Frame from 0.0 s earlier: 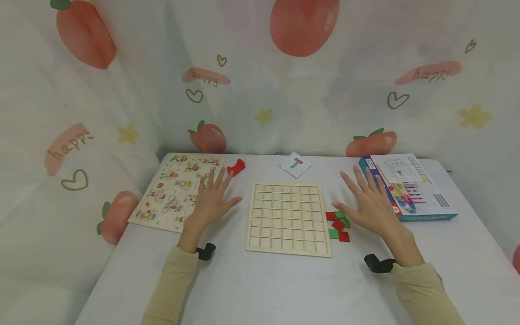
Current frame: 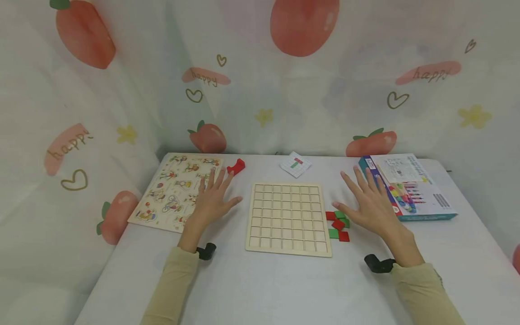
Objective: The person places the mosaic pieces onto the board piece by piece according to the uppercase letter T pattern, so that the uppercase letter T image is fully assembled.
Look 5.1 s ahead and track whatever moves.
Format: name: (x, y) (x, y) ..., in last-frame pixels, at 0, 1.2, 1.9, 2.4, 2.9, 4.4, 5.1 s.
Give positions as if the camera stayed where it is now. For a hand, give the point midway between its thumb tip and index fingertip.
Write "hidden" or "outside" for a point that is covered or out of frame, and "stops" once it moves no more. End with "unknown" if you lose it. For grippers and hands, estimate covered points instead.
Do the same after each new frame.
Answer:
red square tile: (331, 216) (331, 216) (331, 216) (330, 215) (331, 212) (300, 194) (288, 193)

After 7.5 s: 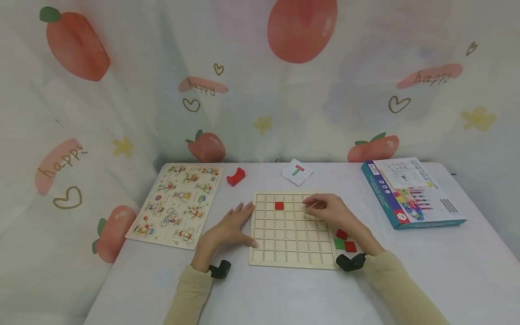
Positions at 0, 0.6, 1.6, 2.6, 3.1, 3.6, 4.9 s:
red square tile: (342, 235) (342, 235) (342, 235) (342, 233) (341, 234) (343, 233) (322, 216)
right hand: (313, 206) (330, 214) (350, 228) (348, 234) (347, 234) (349, 234) (328, 210)

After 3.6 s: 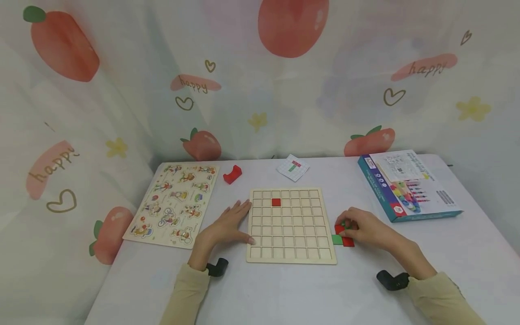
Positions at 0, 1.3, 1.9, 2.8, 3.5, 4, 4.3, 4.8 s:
red square tile: (340, 228) (318, 212) (303, 205) (288, 199) stops
right hand: (346, 229) (325, 206) (312, 201) (298, 198) (297, 200) (308, 200) (316, 204) (332, 215)

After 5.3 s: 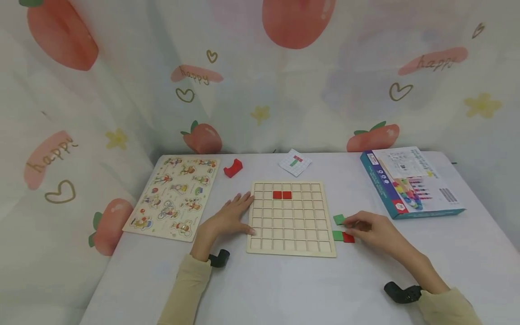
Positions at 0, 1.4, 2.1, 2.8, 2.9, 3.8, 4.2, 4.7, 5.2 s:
red square tile: (349, 237) (347, 229) (327, 211) (310, 197) (309, 196) (296, 191) stops
right hand: (352, 227) (353, 224) (335, 208) (320, 195) (318, 194) (307, 189) (307, 189) (316, 191) (329, 200)

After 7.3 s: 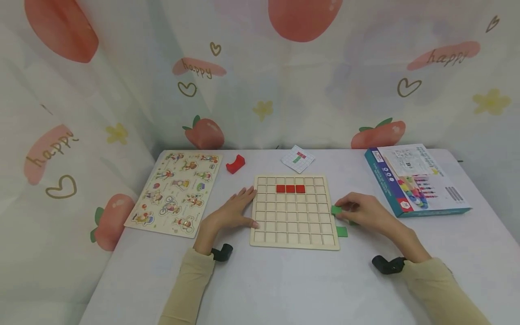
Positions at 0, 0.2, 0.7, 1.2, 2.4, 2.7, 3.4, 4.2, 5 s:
green square tile: (336, 210) (331, 208) (315, 200) (300, 197) (291, 197) stops
right hand: (345, 211) (339, 207) (323, 200) (309, 197) (302, 197) (306, 196) (337, 218) (345, 233) (346, 226)

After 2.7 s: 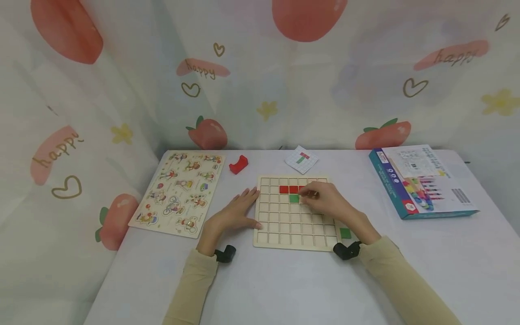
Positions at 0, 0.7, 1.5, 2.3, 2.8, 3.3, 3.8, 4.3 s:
green square tile: (345, 233) (345, 233) (346, 234) (346, 228) (335, 219) (321, 212) (309, 208) (298, 206)
right hand: (310, 197) (341, 219) (349, 234) (350, 228) (341, 219) (328, 213) (316, 208) (306, 207)

